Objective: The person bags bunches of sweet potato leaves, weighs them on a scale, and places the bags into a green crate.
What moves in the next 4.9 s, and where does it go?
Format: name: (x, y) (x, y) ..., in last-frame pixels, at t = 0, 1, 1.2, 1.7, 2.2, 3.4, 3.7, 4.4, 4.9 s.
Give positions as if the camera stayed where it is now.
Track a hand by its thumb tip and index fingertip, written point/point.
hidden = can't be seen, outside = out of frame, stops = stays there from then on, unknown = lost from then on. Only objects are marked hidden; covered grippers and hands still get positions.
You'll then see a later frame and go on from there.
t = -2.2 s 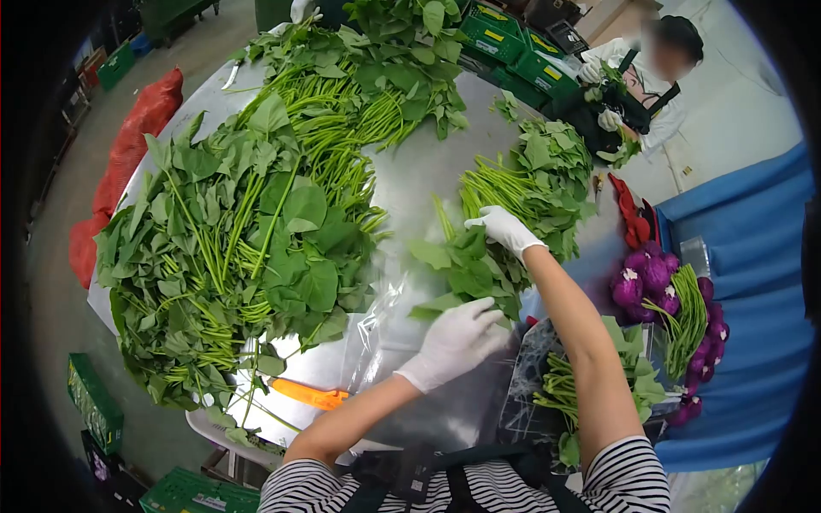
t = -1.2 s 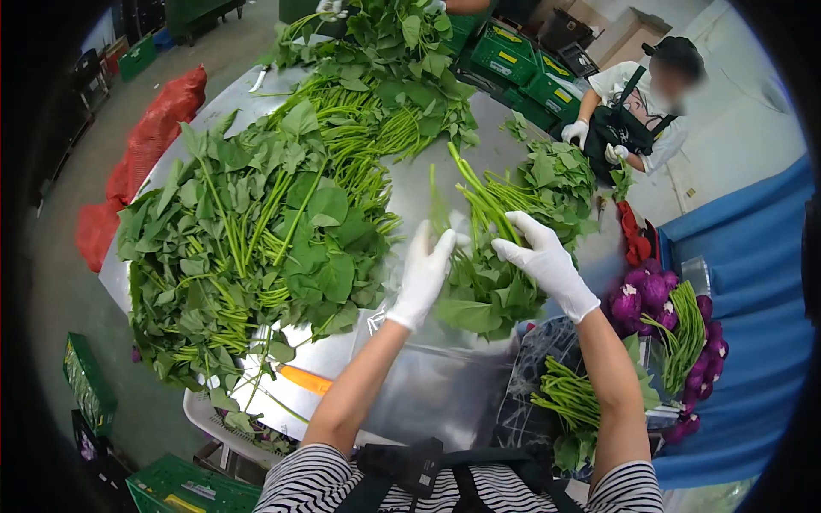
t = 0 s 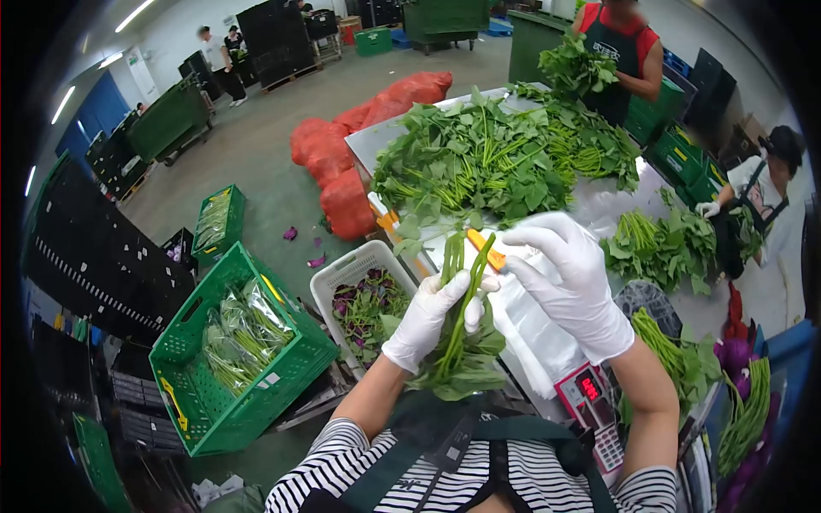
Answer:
small bunch of sweet potato leaves: (455, 331) (349, 277) (354, 278) (355, 298) (348, 292) (487, 307) (643, 349) (676, 365) hidden
left hand: (466, 271)/(493, 283) (397, 274)/(401, 252) (400, 280)/(407, 258) (407, 314)/(417, 291) (392, 292)/(397, 276) (471, 225)/(485, 233) (590, 274)/(607, 283) (632, 319)/(633, 310) (649, 312)/(655, 301)
right hand: (507, 263)/(510, 240) (463, 216)/(463, 206) (427, 244)/(420, 221) (445, 289)/(446, 285) (467, 270)/(470, 261) (464, 316)/(484, 295) (634, 366)/(646, 351) (664, 370)/(683, 350) (667, 376)/(697, 347)

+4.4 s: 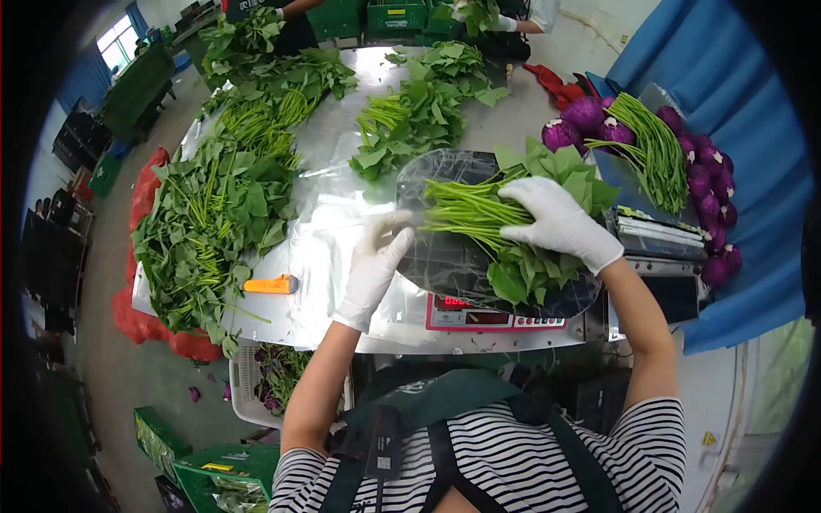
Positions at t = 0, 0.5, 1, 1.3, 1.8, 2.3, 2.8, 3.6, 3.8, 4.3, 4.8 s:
large bunch of sweet potato leaves: (520, 231) (499, 223) (520, 214) (526, 218) (522, 213) (510, 216) stops
left hand: (410, 232)/(409, 217) (419, 210)/(418, 191) (441, 204)/(442, 190) (471, 206)/(465, 201) (449, 185)/(453, 192) (376, 175)/(381, 177) (263, 213)/(268, 213) (395, 220)/(399, 208) (421, 210)/(425, 199) (437, 200)/(438, 198) (418, 188)/(415, 184)
right hand: (506, 230)/(509, 190) (501, 259)/(507, 200) (497, 282)/(501, 254) (522, 256)/(523, 247) (480, 272)/(487, 218) (486, 275)/(487, 225) (467, 316)/(462, 280) (479, 268)/(482, 189) (498, 264)/(507, 188) (499, 264)/(509, 193) (496, 257)/(501, 194)

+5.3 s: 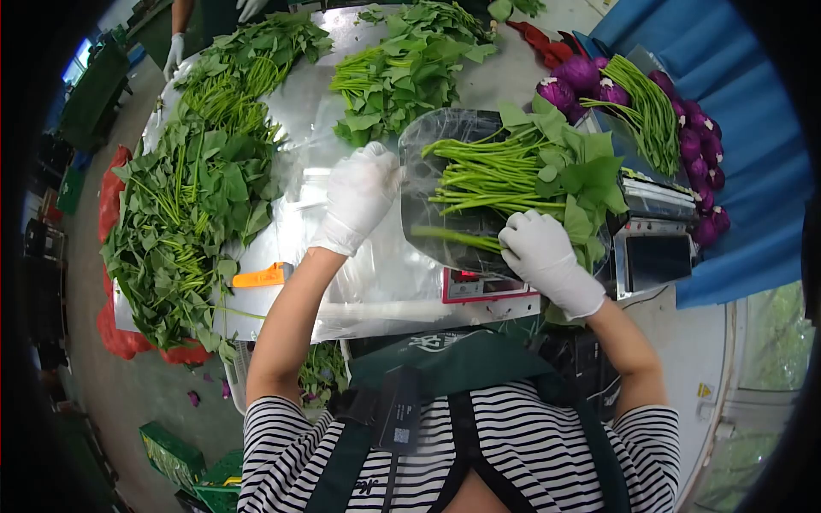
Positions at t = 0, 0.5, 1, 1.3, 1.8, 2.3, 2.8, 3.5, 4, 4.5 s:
large bunch of sweet potato leaves: (529, 173) (529, 173) (529, 173) (529, 173) (529, 173) (529, 173) (529, 173) (529, 173) (541, 170) (506, 164)
few sweet potato leaf stems: (513, 249) (625, 251) (403, 149) (408, 63) (400, 76) hidden hidden hidden hidden hidden
black and silver foil sheet: (485, 203) (485, 203) (485, 203) (485, 203) (485, 203) (485, 203) (489, 206) (498, 187) (492, 182) (504, 190)
left hand: (404, 174)/(392, 169) (486, 140)/(485, 111) (361, 90)/(383, 80) (315, 174)/(326, 164) (331, 191)/(340, 186) (380, 193)/(381, 169) (495, 280)/(507, 258) (519, 185)/(508, 168) stops
right hand: (508, 246)/(513, 241) (618, 208)/(623, 200) (410, 196)/(408, 120) (409, 82)/(401, 55) (388, 81)/(391, 58) (493, 50)/(484, 4) (573, 132)/(578, 82) (508, 125)/(503, 114) (512, 134)/(519, 120) (548, 230)/(552, 164)

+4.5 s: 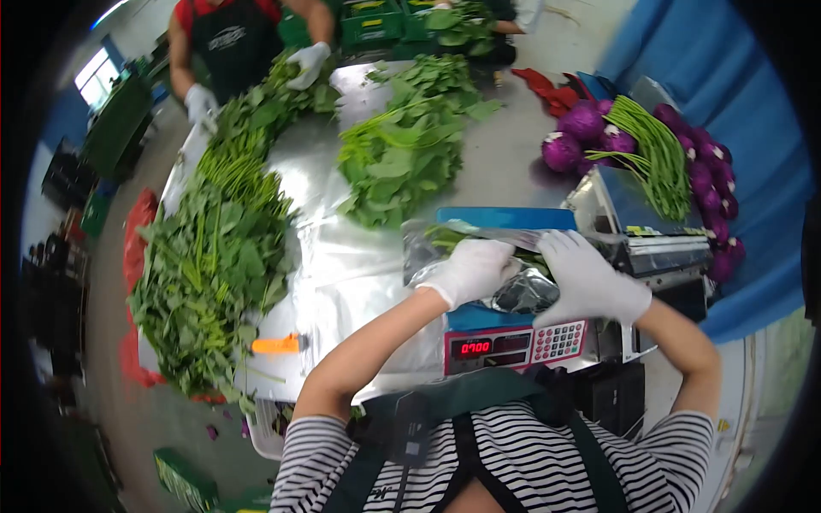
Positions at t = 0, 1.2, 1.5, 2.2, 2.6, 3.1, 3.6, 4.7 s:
large bunch of sweet potato leaves: (500, 250) (513, 282) hidden hidden hidden hidden hidden hidden
black and silver foil sheet: (507, 263) (512, 264) (521, 275) (503, 335) (503, 352) (485, 361) (476, 377) (501, 381)
left hand: (516, 267)/(505, 256) (518, 299)/(533, 258) (397, 338)/(390, 300) (379, 354)/(376, 342) (383, 361)/(382, 348) (385, 362)/(383, 347) (385, 358)/(387, 344) (389, 368)/(387, 355)
right hand: (541, 314)/(547, 245) (562, 304)/(545, 253) (568, 311)/(550, 272) (498, 428)/(503, 399) (497, 438)/(503, 407) (493, 441)/(493, 422) (496, 466)/(497, 444) (513, 478)/(519, 449)

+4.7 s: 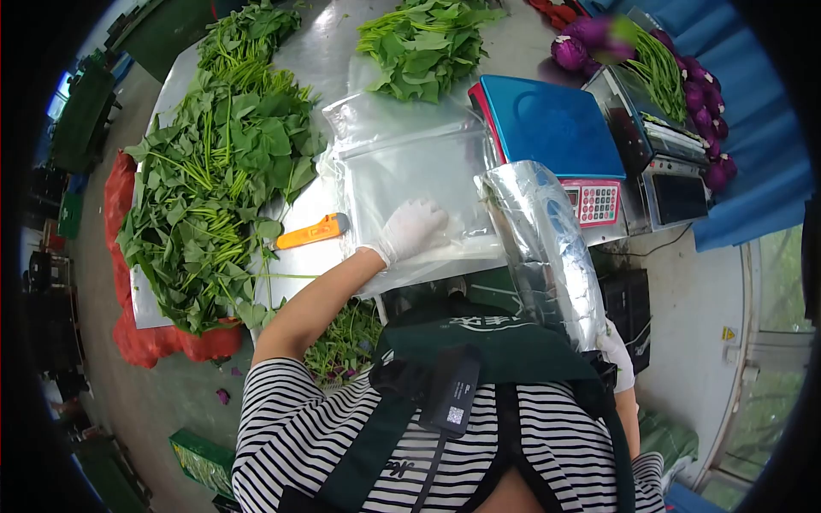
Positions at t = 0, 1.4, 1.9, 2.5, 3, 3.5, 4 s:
black and silver foil sheet: (545, 254) (536, 252) (546, 247) (542, 231) (593, 203) (550, 239) (537, 262)
clear plastic bag: (417, 203) (414, 200) (417, 196) (411, 200) (415, 186) (472, 189) (513, 238)
left hand: (442, 239)/(439, 224) (437, 227)/(435, 222) (431, 172)/(433, 167) (405, 179)/(404, 174) (432, 229)/(430, 224) (445, 122)/(440, 121) (518, 185)/(520, 181)
right hand: (593, 337)/(584, 314) (589, 334)/(576, 310) (593, 336)/(584, 313) (587, 317)/(579, 282) (620, 281)/(616, 249) (608, 325)/(609, 273) (574, 313)/(575, 272)

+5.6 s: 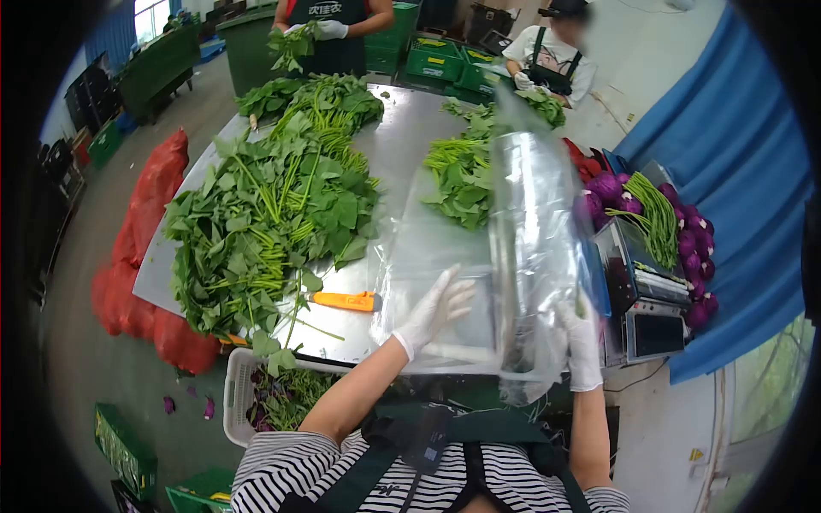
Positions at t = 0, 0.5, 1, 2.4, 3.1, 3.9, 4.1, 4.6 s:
large bunch of sweet potato leaves: hidden hidden (475, 203) (393, 175) (431, 161) (489, 169) (481, 181) (440, 208)
black and silver foil sheet: (536, 250) (482, 255) (536, 226) (629, 201) (592, 261) stops
clear plastic bag: (536, 244) (472, 267) (471, 218) (408, 127) (466, 107) (482, 105) (499, 118) (474, 138)
left hand: (442, 271)/(453, 267) (472, 296)/(487, 293) (411, 229)/(447, 227) (379, 149)/(369, 137) (410, 100)/(411, 99) (392, 74)/(407, 78) (404, 49)/(418, 58) (401, 59)/(411, 65)
right hand: (558, 303)/(566, 281) (513, 292)/(520, 267) (539, 269)/(541, 240) (657, 301)/(661, 293) (561, 118)/(553, 109) (572, 29)/(566, 30) (603, 57)/(595, 63) (598, 83)/(588, 78)

